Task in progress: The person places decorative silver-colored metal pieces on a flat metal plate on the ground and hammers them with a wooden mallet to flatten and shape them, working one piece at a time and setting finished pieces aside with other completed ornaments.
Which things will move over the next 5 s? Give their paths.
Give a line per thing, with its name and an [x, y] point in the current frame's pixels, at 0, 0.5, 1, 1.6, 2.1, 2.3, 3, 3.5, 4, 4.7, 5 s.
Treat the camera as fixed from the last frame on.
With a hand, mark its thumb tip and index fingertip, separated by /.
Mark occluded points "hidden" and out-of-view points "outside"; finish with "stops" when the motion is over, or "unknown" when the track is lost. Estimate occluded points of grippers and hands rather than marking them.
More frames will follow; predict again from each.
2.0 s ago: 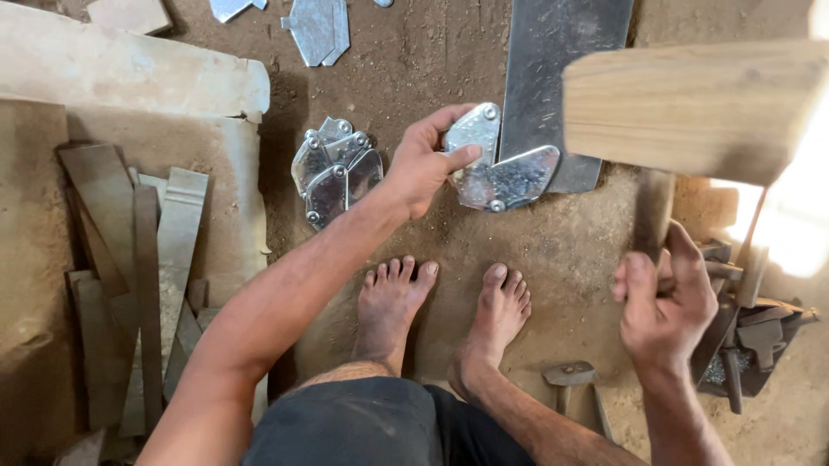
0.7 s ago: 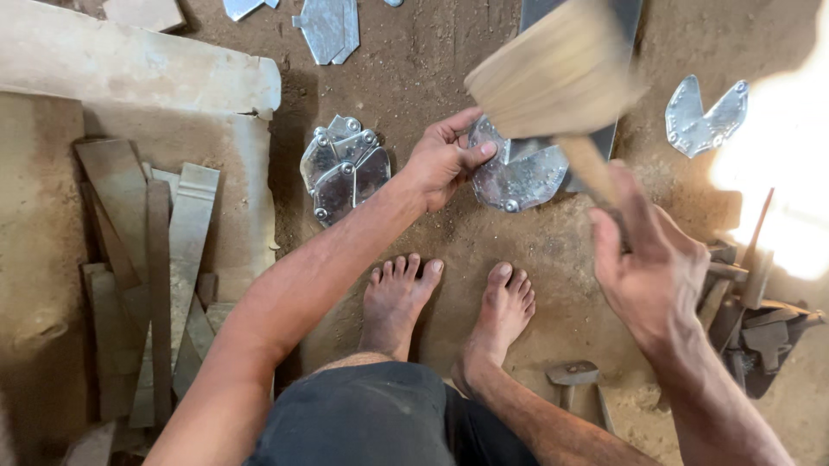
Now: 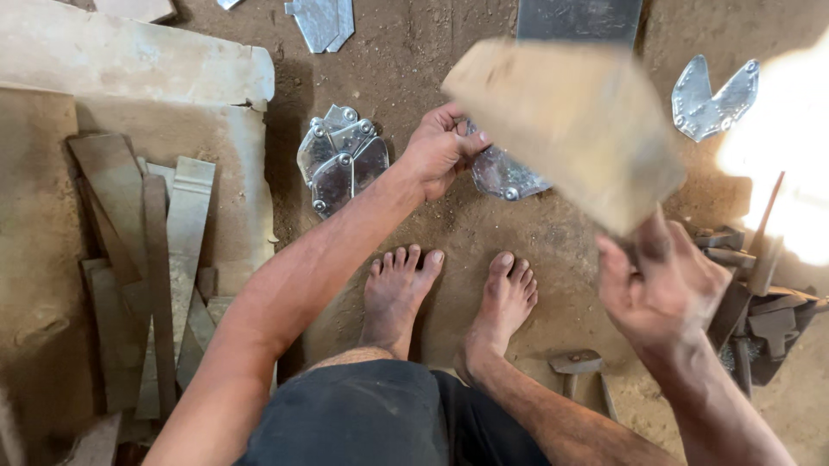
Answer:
wooden mallet: [576, 142] [563, 125] [606, 82] [702, 141] [688, 159] [724, 160] [691, 141] [700, 153] [679, 140] [691, 179] [688, 180]
V-shaped silver metal piece: [505, 175] [509, 167] [510, 162] [559, 136] [571, 136] [577, 136] [579, 137] [583, 136] [582, 137] stops
left hand: [494, 131]/[494, 106] [492, 135]/[493, 103] [490, 135]/[493, 95] [545, 138]/[545, 54] [530, 185]/[584, 121] [536, 185]/[587, 121] [550, 185]/[598, 114] [543, 191]/[588, 111] [542, 193]/[588, 109] [529, 201]/[595, 111] [537, 202]/[598, 112]
right hand: [605, 224]/[624, 183] [600, 221]/[623, 182] [621, 190]/[640, 153] [657, 243]/[682, 208] [655, 257]/[663, 234] [674, 252]/[677, 238] [672, 245]/[688, 220] [665, 255]/[675, 237] [676, 235]/[686, 220] [657, 276]/[672, 256] [675, 279]/[674, 264]

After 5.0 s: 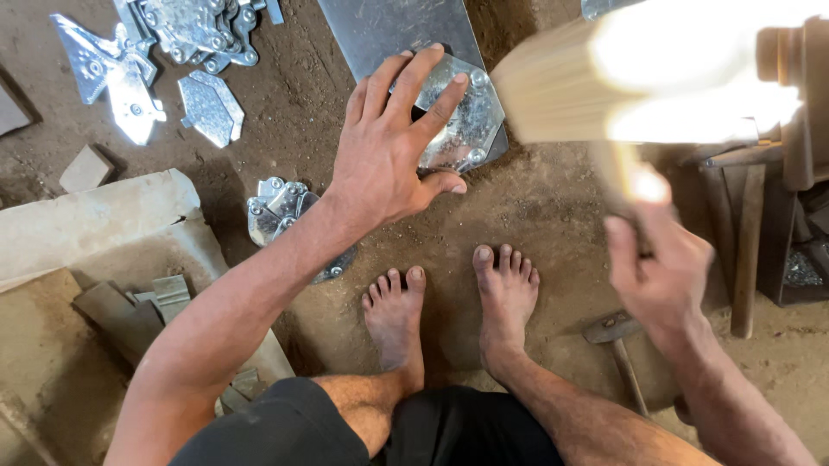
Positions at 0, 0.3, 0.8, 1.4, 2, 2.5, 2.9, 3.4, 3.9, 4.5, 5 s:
wooden mallet: [611, 101] [598, 110] [628, 113] [627, 81] [638, 90] [670, 95] [713, 96] [615, 124] [587, 85] [682, 67] [434, 63]
V-shaped silver metal piece: [461, 116] [461, 116] [459, 117] [468, 118] [473, 132] [462, 105] [463, 106] [460, 107] [455, 96] [431, 96] [426, 113]
left hand: [460, 191]/[461, 84] [457, 193]/[461, 85] [462, 198]/[440, 83] [456, 205]/[464, 93] [444, 188]/[495, 93] [454, 154]/[455, 67] [456, 149]/[457, 63] [463, 149]/[465, 58] [470, 131]/[445, 48] [425, 111]/[355, 42] [430, 107]/[426, 99]
right hand: [640, 217]/[636, 198] [645, 217]/[645, 197] [624, 227]/[643, 180] [629, 199]/[631, 184] [630, 199]/[647, 163] [651, 220]/[650, 194] [652, 221]/[653, 198] [611, 230]/[632, 183] [630, 199]/[628, 218] [659, 212]/[655, 199] [542, 177]/[545, 118]

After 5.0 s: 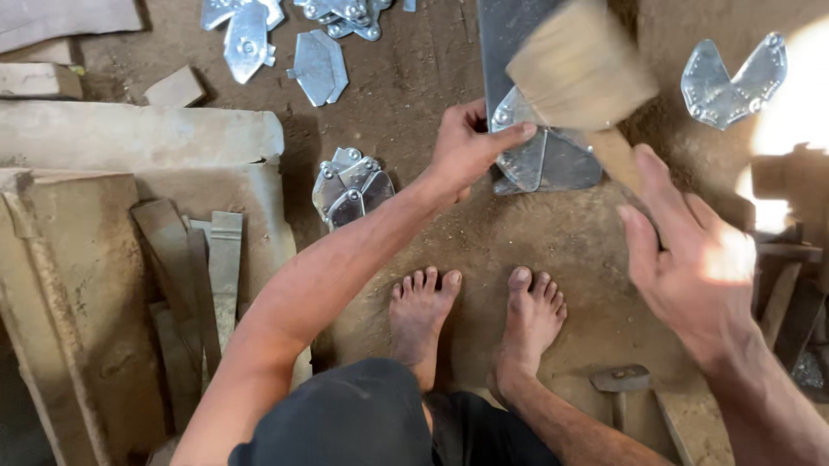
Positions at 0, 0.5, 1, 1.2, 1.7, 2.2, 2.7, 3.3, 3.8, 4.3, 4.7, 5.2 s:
wooden mallet: [589, 93] [637, 290] [572, 278] [572, 278] [572, 278] [568, 278] [586, 271] [644, 50] [655, 141] [745, 157] [603, 144] [786, 129]
V-shaped silver metal piece: [525, 136] [487, 141] [353, 224] stops
V-shaped silver metal piece: [729, 91] [729, 91] [729, 91] [732, 78] [734, 154] [527, 155] [512, 152] [528, 119] [511, 128] [517, 114] [493, 112] [463, 142]
left hand: [528, 131]/[522, 123] [456, 142]/[450, 135] [356, 263]/[352, 256] [349, 282]/[340, 268] [478, 230]/[488, 187] [480, 142]/[486, 137] [481, 135]/[478, 128] [493, 142]/[486, 155] [489, 84]/[490, 77] [476, 141]/[489, 135] [476, 131]/[488, 125] [577, 138]/[586, 125]
right hand: [644, 220]/[668, 169] [641, 322]/[660, 298] [686, 158]/[726, 125] [684, 120]/[709, 87] [803, 178]/[811, 165] [580, 324]/[601, 301] [624, 348]/[639, 329] [678, 187]/[684, 164] [678, 247]/[704, 223] [678, 260]/[690, 247] [643, 264]/[649, 254] [731, 274]/[700, 270]

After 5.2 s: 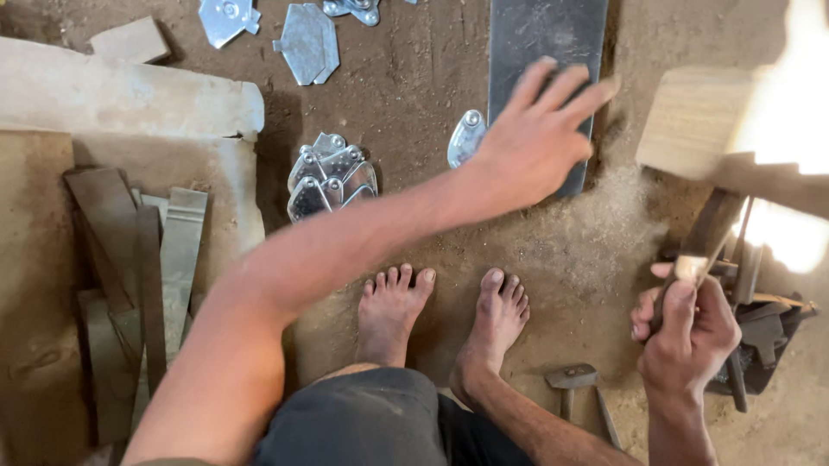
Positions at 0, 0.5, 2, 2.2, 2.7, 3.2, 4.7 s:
wooden mallet: [732, 162] [671, 151] [587, 112] [550, 105] [532, 158] [547, 167] [658, 168]
V-shaped silver metal piece: [469, 140] [476, 176] [501, 177] [502, 179] [491, 188] [488, 190] [549, 149]
left hand: [566, 150]/[576, 139] [458, 153]/[461, 119] [477, 150]/[478, 115] [476, 150]/[476, 116] [475, 148]/[476, 120] [473, 150]/[474, 122] [503, 193]/[555, 142]
right hand: [683, 281]/[656, 277] [639, 265]/[623, 256] [603, 231]/[617, 222] [598, 231]/[612, 230] [596, 239]/[609, 243] [589, 247]/[604, 237] [623, 262]/[621, 240]

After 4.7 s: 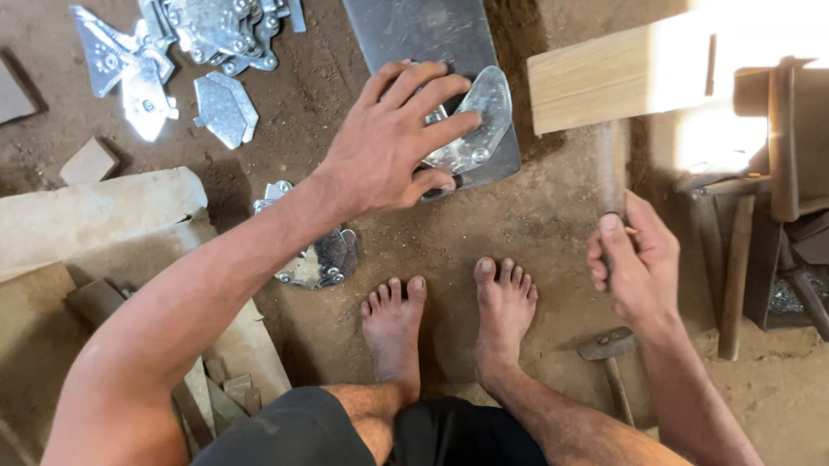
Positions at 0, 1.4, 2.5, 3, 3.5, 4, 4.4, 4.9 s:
wooden mallet: [618, 101] [640, 96] [630, 129] [648, 116] [646, 149] [698, 116] [622, 107] [651, 99]
V-shaped silver metal piece: [471, 129] [485, 133] [480, 138] [482, 134] [482, 147] [490, 141] stops
left hand: [442, 189]/[472, 122] [469, 202]/[479, 121] [466, 203]/[484, 102] [476, 202]/[487, 101] [467, 223]/[462, 108] [472, 221]/[480, 122] [470, 219]/[480, 118] [461, 215]/[486, 115]
right hand: [607, 219]/[602, 193] [633, 219]/[633, 206] [621, 239]/[632, 204] [660, 250]/[664, 224] [631, 257]/[644, 226] [649, 235]/[649, 217] [641, 216]/[637, 206] [635, 206]/[643, 192]

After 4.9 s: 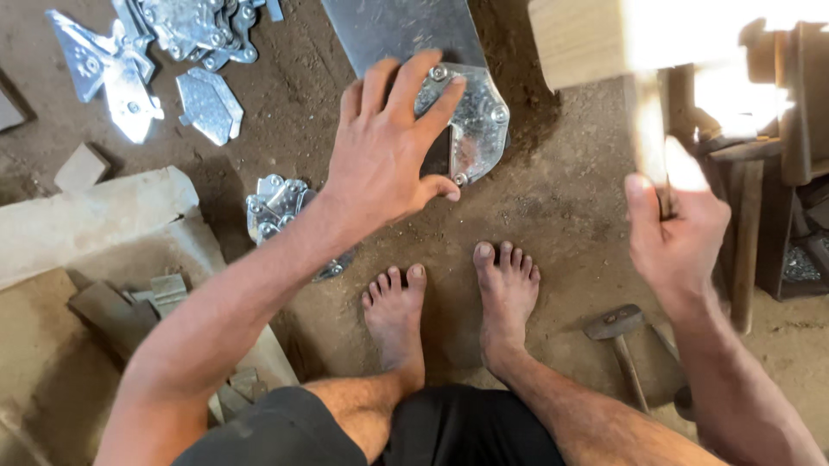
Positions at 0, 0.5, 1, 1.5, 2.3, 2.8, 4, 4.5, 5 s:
wooden mallet: [641, 58] [645, 94] [708, 92] [622, 108] [641, 53] [573, 15] [535, 207] stops
V-shaped silver metal piece: [471, 114] [466, 106] [466, 102] [462, 99] [459, 84] [447, 84] [310, 235] [291, 243] [291, 243]
left hand: [449, 194]/[464, 86] [458, 152]/[454, 69] [466, 143]/[464, 57] [472, 138]/[454, 47] [473, 115]/[438, 36] [422, 109]/[423, 104] [325, 263]/[312, 257] [304, 281]/[287, 263] unknown
right hand: [630, 173]/[639, 158] [643, 212]/[645, 189] [642, 210]/[648, 194] [615, 220]/[629, 185] [645, 186]/[644, 169] [602, 159]/[625, 99] [602, 227]/[611, 215] [558, 165]/[565, 147] [454, 135]/[468, 95]

